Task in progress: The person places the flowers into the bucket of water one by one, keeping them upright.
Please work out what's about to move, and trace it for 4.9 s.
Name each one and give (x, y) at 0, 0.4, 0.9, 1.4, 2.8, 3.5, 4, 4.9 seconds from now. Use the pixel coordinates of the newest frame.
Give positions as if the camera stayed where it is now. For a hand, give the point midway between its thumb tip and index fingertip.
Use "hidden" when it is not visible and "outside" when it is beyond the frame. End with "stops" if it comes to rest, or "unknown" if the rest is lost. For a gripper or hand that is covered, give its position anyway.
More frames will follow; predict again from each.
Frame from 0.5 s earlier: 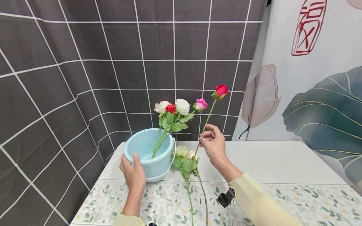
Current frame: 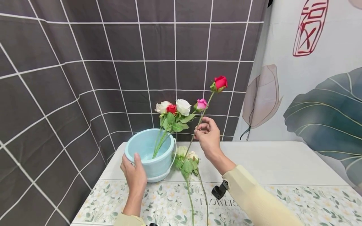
red rose: (220, 83) (219, 80) (216, 78) (210, 79) (178, 104) (184, 122) stops
right hand: (200, 125) (196, 121) (191, 119) (185, 118) (170, 134) (176, 132) (198, 129) (205, 153)

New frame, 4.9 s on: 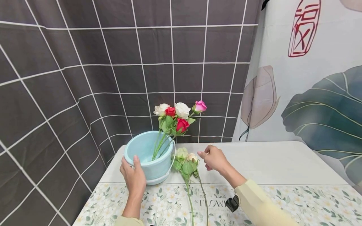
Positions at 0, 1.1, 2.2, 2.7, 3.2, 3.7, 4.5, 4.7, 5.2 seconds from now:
small cream rose: (192, 158) (192, 158) (192, 158) (192, 157) (193, 156) (192, 155) (191, 155) (192, 152) (199, 143)
right hand: (204, 154) (207, 174) (202, 190) (205, 189) (206, 185) (206, 186) (203, 185) (201, 184) (203, 176)

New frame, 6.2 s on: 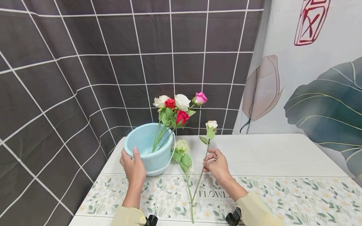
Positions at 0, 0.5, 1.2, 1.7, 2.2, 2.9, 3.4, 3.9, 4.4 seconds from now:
small cream rose: (212, 126) (215, 117) (221, 100) (221, 90) (217, 82) (206, 77) (209, 73) (187, 83) (171, 110)
right hand: (208, 158) (209, 149) (210, 134) (206, 125) (200, 117) (192, 114) (191, 111) (178, 118) (170, 127)

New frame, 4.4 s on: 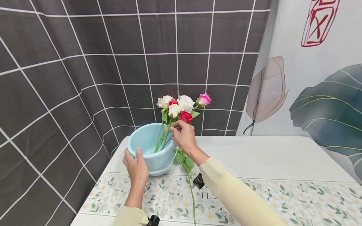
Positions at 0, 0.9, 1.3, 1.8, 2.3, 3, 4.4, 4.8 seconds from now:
large pale green rose: (184, 148) (184, 148) (184, 148) (184, 148) (184, 148) (185, 148) (206, 126) (215, 114)
right hand: (173, 128) (193, 127) (195, 142) (194, 171) (192, 191) (193, 194) (201, 171) (205, 161)

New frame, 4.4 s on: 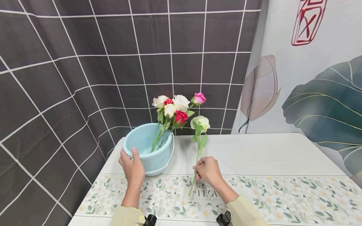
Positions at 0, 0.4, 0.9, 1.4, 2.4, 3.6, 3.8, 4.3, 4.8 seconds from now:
large pale green rose: (200, 124) (209, 112) (219, 99) (228, 89) (222, 69) (186, 66) (180, 72) (168, 82) (164, 106)
right hand: (197, 170) (200, 159) (205, 148) (205, 139) (192, 124) (169, 125) (166, 128) (163, 137) (159, 141)

